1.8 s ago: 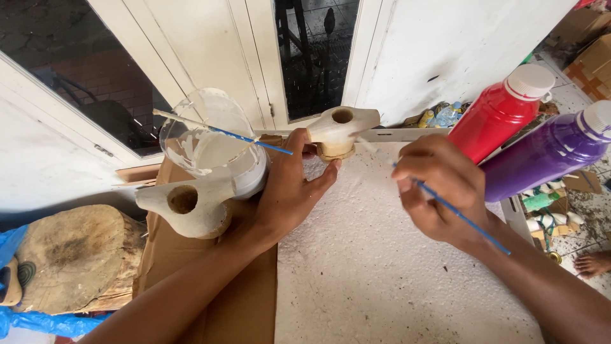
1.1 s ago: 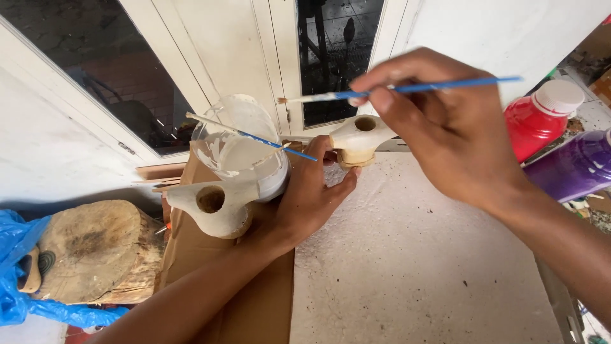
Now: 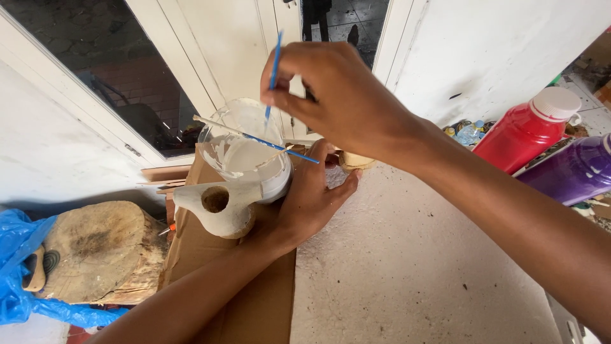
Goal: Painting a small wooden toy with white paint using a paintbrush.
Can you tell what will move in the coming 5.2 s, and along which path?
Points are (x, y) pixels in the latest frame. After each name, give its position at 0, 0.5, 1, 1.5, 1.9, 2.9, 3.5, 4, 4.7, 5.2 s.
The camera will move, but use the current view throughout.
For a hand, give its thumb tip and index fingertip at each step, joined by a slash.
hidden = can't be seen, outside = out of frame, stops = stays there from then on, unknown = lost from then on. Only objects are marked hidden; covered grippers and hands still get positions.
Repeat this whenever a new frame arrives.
small T-shaped wooden toy: (357, 159) (354, 156) (359, 148) (365, 140) stops
thin blue-handled paintbrush: (272, 84) (309, 73) (290, 108) (378, 63) (483, 153) (442, 183) (425, 205) (440, 205) (451, 206) (455, 200)
left hand: (357, 174)/(344, 161) (357, 173)/(344, 160) (355, 174)/(348, 150) (359, 171)/(345, 155) (360, 170)/(347, 151) (359, 168)/(350, 149) (359, 171)/(343, 150) stops
right hand: (262, 97)/(268, 100) (285, 79)/(302, 85) (273, 111)/(291, 108) (382, 59)/(364, 62) (471, 152)/(497, 149) (406, 167)/(416, 165) (396, 182)/(391, 190) (406, 173)/(404, 182) (418, 176)/(414, 184) (421, 173)/(417, 179)

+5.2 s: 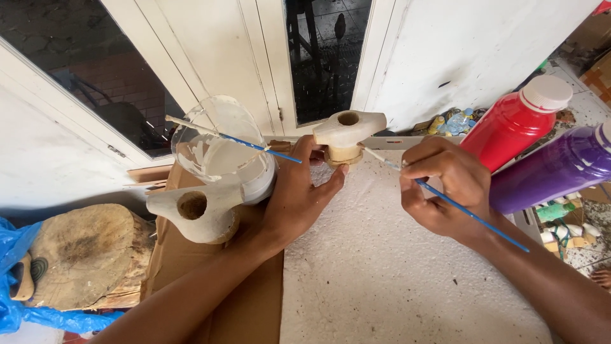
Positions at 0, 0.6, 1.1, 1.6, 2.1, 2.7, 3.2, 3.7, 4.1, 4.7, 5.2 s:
thin blue-handled paintbrush: (442, 197) (409, 205) (402, 207) (434, 196) (440, 189) (444, 187) (446, 183) (431, 201) (420, 202) (439, 194) (437, 201)
right hand: (407, 169)/(403, 175) (381, 180)/(376, 184) (373, 181)/(370, 187) (404, 166)/(401, 174) (402, 162)/(401, 166) (409, 157)/(405, 160) (415, 153)/(410, 158) (393, 175)/(388, 182) (386, 180)/(383, 187) (401, 164)/(403, 180) (406, 171)/(404, 185)

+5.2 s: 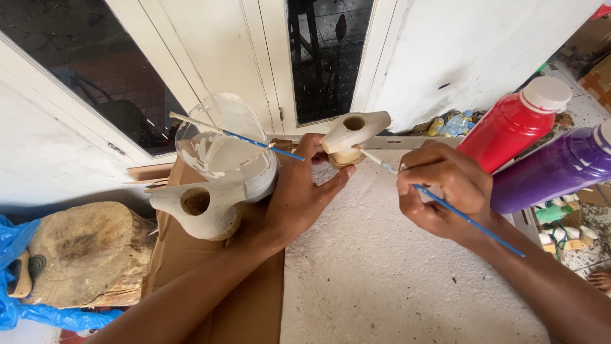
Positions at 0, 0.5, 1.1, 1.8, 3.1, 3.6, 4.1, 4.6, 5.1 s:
thin blue-handled paintbrush: (438, 200) (444, 202) (438, 200) (457, 186) (450, 180) (439, 186) (435, 192) (425, 210) (435, 209)
right hand: (408, 171)/(406, 184) (410, 175)/(413, 181) (401, 176)/(399, 182) (424, 155)/(427, 163) (410, 156)/(409, 160) (403, 163)/(402, 167) (401, 168)/(394, 171) (396, 181)/(389, 191) (400, 177)/(399, 184)

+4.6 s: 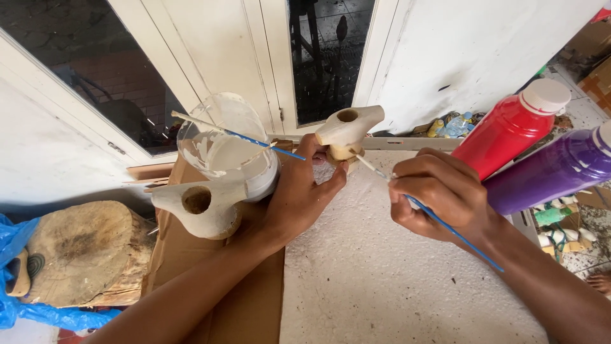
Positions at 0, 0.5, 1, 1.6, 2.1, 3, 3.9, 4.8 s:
small T-shaped wooden toy: (347, 131) (347, 131) (348, 130) (339, 138) (343, 147) (344, 131) (356, 132) (349, 128)
thin blue-handled paintbrush: (426, 210) (436, 209) (453, 188) (319, 65) (237, 92) (307, 44) (411, 48) (458, 167)
right hand: (397, 181)/(390, 191) (401, 178)/(399, 185) (418, 157)/(421, 165) (287, 72)/(273, 76) (239, 113)/(240, 109) (293, 44)/(306, 49) (404, 55)/(409, 46) (450, 163)/(453, 164)

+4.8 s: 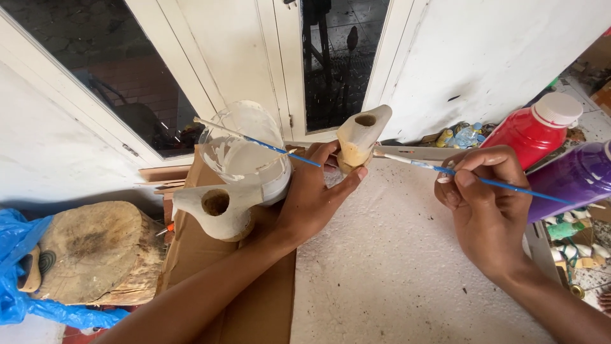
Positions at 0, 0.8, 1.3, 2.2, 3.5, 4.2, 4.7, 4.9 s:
small T-shaped wooden toy: (361, 137) (357, 140) (359, 142) (361, 145) stops
thin blue-handled paintbrush: (470, 178) (472, 190) (461, 192) (455, 199) (465, 192) (471, 191) (463, 191) (455, 199)
left hand: (362, 170)/(350, 150) (367, 175)/(348, 155) (370, 179)/(345, 156) (373, 183)/(351, 156) (370, 182)/(350, 156) (370, 187)/(347, 162) stops
right hand: (461, 174)/(465, 174) (458, 186)/(436, 181) (445, 179)/(422, 179) (436, 184)/(415, 186) (461, 195)/(436, 186) (452, 174)/(429, 178) (450, 178)/(425, 182) (437, 187)/(417, 192)

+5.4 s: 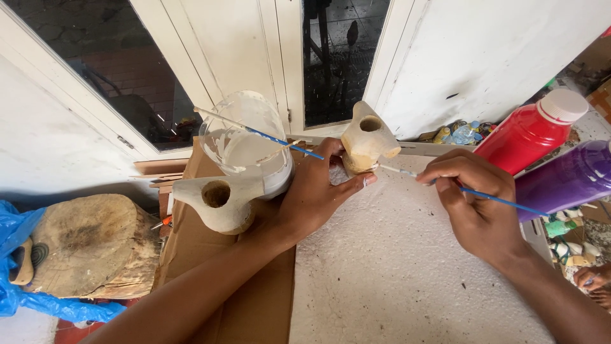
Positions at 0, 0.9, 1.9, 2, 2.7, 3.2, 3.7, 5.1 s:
thin blue-handled paintbrush: (460, 189) (463, 181) (460, 177) (460, 174) (463, 179) (475, 190) (476, 185) (483, 183)
left hand: (372, 177)/(348, 155) (371, 178)/(353, 152) (362, 184)/(354, 161) (361, 184)/(354, 163) (361, 184)/(354, 163) (371, 179)/(352, 149) (364, 182)/(355, 156) (372, 183)/(349, 155)
right hand: (442, 174)/(421, 180) (443, 166)/(425, 169) (441, 165)/(423, 167) (441, 162)/(422, 163) (444, 167)/(423, 168) (460, 175)/(437, 180) (453, 168)/(432, 170) (465, 162)/(442, 168)

